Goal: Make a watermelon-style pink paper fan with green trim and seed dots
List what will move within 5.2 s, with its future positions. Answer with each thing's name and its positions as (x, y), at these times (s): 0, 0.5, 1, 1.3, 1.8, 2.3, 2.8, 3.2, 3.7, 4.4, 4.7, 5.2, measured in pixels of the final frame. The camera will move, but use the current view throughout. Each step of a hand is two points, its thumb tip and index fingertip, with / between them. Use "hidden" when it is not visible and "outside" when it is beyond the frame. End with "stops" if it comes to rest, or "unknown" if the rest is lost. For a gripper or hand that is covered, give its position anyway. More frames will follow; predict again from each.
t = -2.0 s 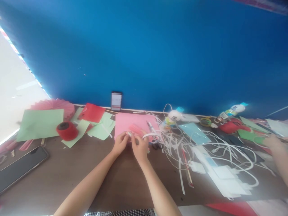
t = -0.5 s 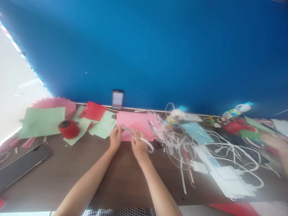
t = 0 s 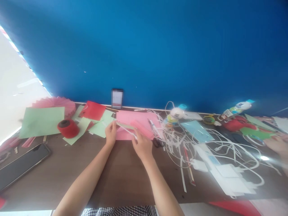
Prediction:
pleated pink paper strip with green trim: (126, 127) (123, 126) (124, 126) (124, 126) (124, 127) (128, 130) (127, 133) (127, 134) stops
left hand: (115, 121)/(119, 122) (111, 118)/(115, 120) (112, 118)/(115, 121) (112, 118)/(115, 121) (111, 118)/(114, 118) (128, 131)/(131, 122) (132, 135)/(134, 135) (130, 134)/(132, 132) (130, 134)/(133, 131) (130, 134)/(131, 136) stops
right hand: (135, 134)/(134, 128) (143, 135)/(136, 132) (146, 137)/(137, 131) (146, 136)/(137, 131) (140, 134)/(138, 127) (139, 134)/(136, 131) (140, 135)/(139, 133) (136, 137)/(138, 136) (140, 134)/(137, 133) (136, 136)/(134, 135) stops

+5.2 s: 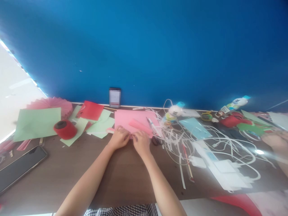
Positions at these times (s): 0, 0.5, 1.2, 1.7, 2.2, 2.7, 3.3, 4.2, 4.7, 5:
pleated pink paper strip with green trim: (123, 133) (112, 128) (112, 128) (113, 128) (113, 128) (110, 126) (111, 126) (124, 127) (129, 127) (132, 131)
pleated pink paper strip with green trim: (139, 126) (139, 126) (133, 121) (125, 115) stops
thin white tape roll: hidden (139, 138) (137, 129) (136, 135) (138, 138) (145, 133) hidden hidden hidden hidden
left hand: (129, 134)/(130, 136) (123, 126)/(124, 127) (123, 126)/(124, 126) (124, 127)/(125, 126) (124, 127)/(125, 126) (115, 124)/(117, 121) (105, 121)/(110, 122) (115, 121)/(116, 124) (124, 125)/(126, 126) (130, 132)/(132, 131)
right hand: (134, 134)/(133, 135) (138, 130)/(138, 130) (139, 132)/(140, 123) (151, 126)/(144, 126) (144, 128)/(147, 136) (142, 130)/(144, 133) (160, 129)/(160, 127) (134, 130)/(134, 129) (141, 129)/(140, 128) (133, 133)/(129, 130)

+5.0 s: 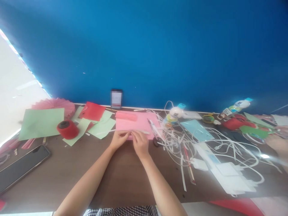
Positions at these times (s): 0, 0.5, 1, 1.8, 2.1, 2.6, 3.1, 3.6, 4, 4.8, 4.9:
pleated pink paper strip with green trim: (133, 132) (133, 133) (133, 133) (133, 133) (133, 129) (129, 125) (130, 129) (119, 124) (121, 125) (126, 132) (126, 132)
pleated pink paper strip with green trim: (126, 116) (126, 116) (126, 116) (126, 116) (126, 116) (126, 116) (126, 116) (125, 116) (131, 116) (128, 126) (128, 126)
left hand: (131, 133)/(133, 131) (131, 135)/(134, 134) (131, 135)/(134, 136) (131, 135)/(135, 136) (126, 128)/(128, 130) (118, 124)/(120, 125) (128, 128)/(129, 124) (117, 120)/(120, 120) (120, 120)/(123, 120) (126, 126)/(131, 126) (126, 126)/(131, 126)
right hand: (134, 134)/(130, 131) (134, 135)/(131, 132) (135, 135)/(131, 132) (135, 134)/(131, 132) (154, 128)/(152, 127) (162, 130)/(174, 124) (134, 133)/(134, 129) (132, 120)/(133, 113) (133, 120)/(134, 119) (131, 132)/(132, 130) (132, 131)/(133, 130)

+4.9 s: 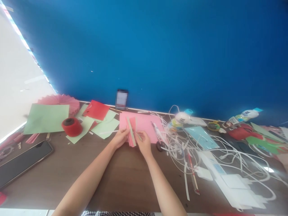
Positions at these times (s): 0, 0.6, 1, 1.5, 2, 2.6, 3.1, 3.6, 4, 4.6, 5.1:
pleated pink paper strip with green trim: (130, 134) (129, 131) (128, 130) (121, 131) (125, 130) (129, 130) stops
pleated pink paper strip with green trim: (133, 128) (140, 129) (141, 128) (141, 129) (141, 129) (139, 128) (137, 129) (140, 128) (139, 130) (140, 128) (141, 128)
left hand: (131, 128)/(135, 128) (133, 130)/(133, 128) (129, 125)/(133, 125) (124, 127)/(129, 123) (125, 124)/(129, 123) (130, 127)/(131, 125) stops
right hand: (136, 133)/(137, 132) (141, 131)/(141, 130) (142, 130)/(142, 130) (142, 130)/(142, 130) (142, 130)/(142, 130) (139, 133)/(140, 131) (137, 133)/(138, 131) (140, 132)/(140, 130) (141, 132)/(141, 131) stops

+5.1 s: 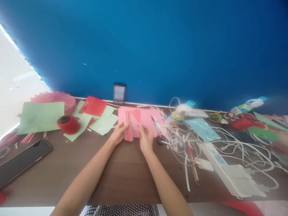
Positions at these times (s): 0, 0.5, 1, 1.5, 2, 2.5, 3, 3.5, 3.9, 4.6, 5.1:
pleated pink paper strip with green trim: (140, 122) (139, 123) (136, 123) (134, 123) (132, 124) (143, 123) (142, 123) (138, 122) (137, 123) (141, 123) (145, 123)
right hand: (142, 125)/(141, 125) (140, 126)/(140, 125) (138, 127)/(138, 126) (136, 128)/(136, 126) (135, 129)/(134, 126) (142, 126)/(144, 122) (142, 129)/(144, 122) (141, 129)/(139, 122) (140, 128)/(139, 122) (139, 127)/(143, 122) (144, 126)/(143, 121)

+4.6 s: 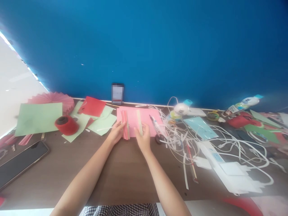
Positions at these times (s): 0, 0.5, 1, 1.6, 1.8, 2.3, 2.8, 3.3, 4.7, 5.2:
pleated pink paper strip with green trim: (126, 125) (126, 125) (127, 127) (128, 127) (128, 127) (127, 127) (127, 127) (127, 127) (130, 134) (129, 135)
pleated pink paper strip with green trim: (140, 122) (144, 122) (140, 122) (134, 124) (132, 124) (132, 125) (131, 126) (130, 126) (134, 133) (134, 133)
left hand: (126, 121)/(127, 119) (126, 121)/(127, 120) (127, 123)/(128, 121) (128, 124)/(129, 121) (128, 123)/(130, 120) (128, 123)/(130, 120) (128, 123)/(129, 121) (129, 124)/(129, 121) (133, 132)/(136, 131) (133, 133)/(136, 134)
right hand: (137, 127)/(141, 122) (142, 126)/(141, 121) (141, 126)/(140, 119) (137, 128)/(136, 120) (135, 129)/(134, 122) (133, 129)/(132, 124) (133, 128)/(132, 124) (133, 129)/(131, 124) (139, 128)/(142, 123) (139, 130)/(142, 126)

